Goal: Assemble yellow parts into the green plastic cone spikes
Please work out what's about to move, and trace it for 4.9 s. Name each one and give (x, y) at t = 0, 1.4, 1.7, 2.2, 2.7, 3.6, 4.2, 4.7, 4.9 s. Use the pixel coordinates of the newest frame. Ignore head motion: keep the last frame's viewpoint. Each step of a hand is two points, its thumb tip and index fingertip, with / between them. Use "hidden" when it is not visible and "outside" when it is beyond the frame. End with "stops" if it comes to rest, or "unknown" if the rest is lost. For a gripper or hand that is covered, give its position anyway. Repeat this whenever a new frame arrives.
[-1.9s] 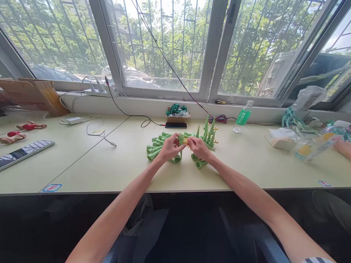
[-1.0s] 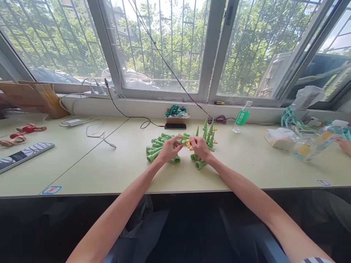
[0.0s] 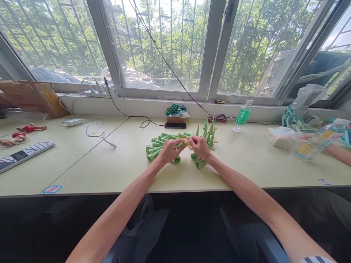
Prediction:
left hand: (187, 146)/(187, 144) (185, 148)/(185, 151) stops

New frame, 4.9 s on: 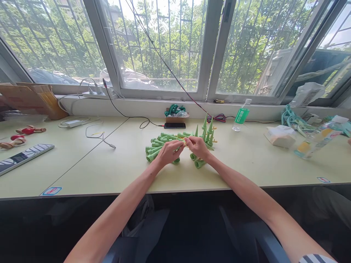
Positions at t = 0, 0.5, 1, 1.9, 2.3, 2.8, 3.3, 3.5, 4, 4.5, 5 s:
left hand: (184, 147)/(183, 150) (185, 144)/(185, 141) (185, 143)/(186, 141) (186, 145)/(186, 141) (186, 146)/(186, 141) (185, 145)/(184, 144) (185, 144)/(184, 144) (185, 144)/(184, 144) (186, 144)/(186, 141) (184, 145)/(183, 145) (185, 148)/(178, 152)
right hand: (185, 138)/(190, 147) (185, 138)/(192, 146) (185, 138)/(192, 147) (185, 139)/(192, 147) (185, 138)/(192, 147) (185, 139)/(189, 148) (185, 139)/(189, 148) (185, 139)/(189, 148) (187, 136)/(190, 146) (187, 136)/(188, 142) (181, 145)/(182, 144)

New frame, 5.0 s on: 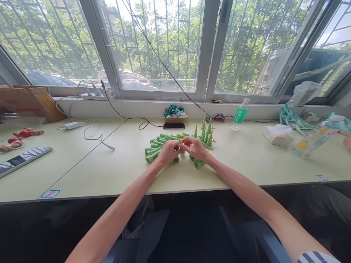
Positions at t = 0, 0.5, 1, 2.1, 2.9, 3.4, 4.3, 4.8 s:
green plastic cone spike: (180, 145) (182, 147) (186, 143) (210, 134) (214, 140) stops
left hand: (184, 148)/(178, 152) (185, 148)/(179, 152) (183, 144)/(181, 144) (183, 144)/(185, 145) (184, 145)/(185, 146) (184, 146)/(186, 147) (185, 145)/(178, 153) (186, 145)/(180, 154)
right hand: (180, 145)/(181, 145) (181, 144)/(184, 147) (187, 138)/(189, 141) (206, 129)/(207, 132) (213, 135)/(215, 139) (217, 133)/(218, 131) (205, 146)/(202, 142) (203, 143)/(200, 138)

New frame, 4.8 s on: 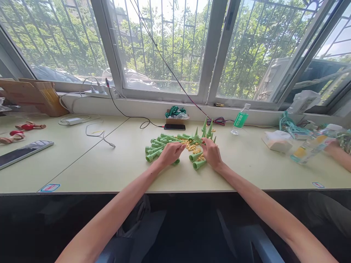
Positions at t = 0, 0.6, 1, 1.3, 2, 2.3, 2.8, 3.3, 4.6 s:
green plastic cone spike: (199, 141) (195, 137) (190, 127) (186, 128) (185, 145) (183, 144) (182, 145) stops
left hand: (186, 146)/(179, 154) (186, 145)/(181, 153) (187, 130)/(185, 128) (187, 128)/(183, 125) (186, 136)/(181, 142) (184, 132)/(178, 140) (184, 133)/(177, 140) (184, 134)/(177, 141) (185, 135)/(179, 143)
right hand: (202, 145)/(200, 140) (198, 143)/(196, 138) (192, 134)/(190, 129) (190, 135)/(188, 132) (190, 142)/(189, 142) (186, 146)/(183, 147) (185, 147)/(183, 147) (186, 146)/(185, 147) (183, 147)/(182, 151)

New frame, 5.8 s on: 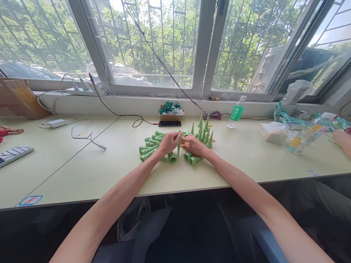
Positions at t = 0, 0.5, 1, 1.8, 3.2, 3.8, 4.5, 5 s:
small yellow plastic part: (184, 144) (184, 141) (184, 135) stops
right hand: (183, 146)/(181, 147) (186, 142)/(183, 143) (186, 137)/(182, 136) (187, 135)/(183, 137) (187, 135)/(184, 135) (184, 137)/(183, 136) (186, 137)/(188, 143) (185, 137)/(186, 141)

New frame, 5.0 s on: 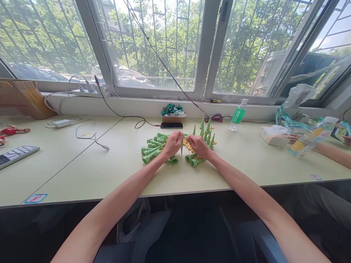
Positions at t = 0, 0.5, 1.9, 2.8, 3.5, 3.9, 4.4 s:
right hand: (187, 138)/(188, 143) (185, 141)/(184, 138) (188, 138)/(189, 143) (187, 140)/(183, 137) (186, 141)/(185, 140) (186, 141)/(187, 146) (186, 141)/(187, 145)

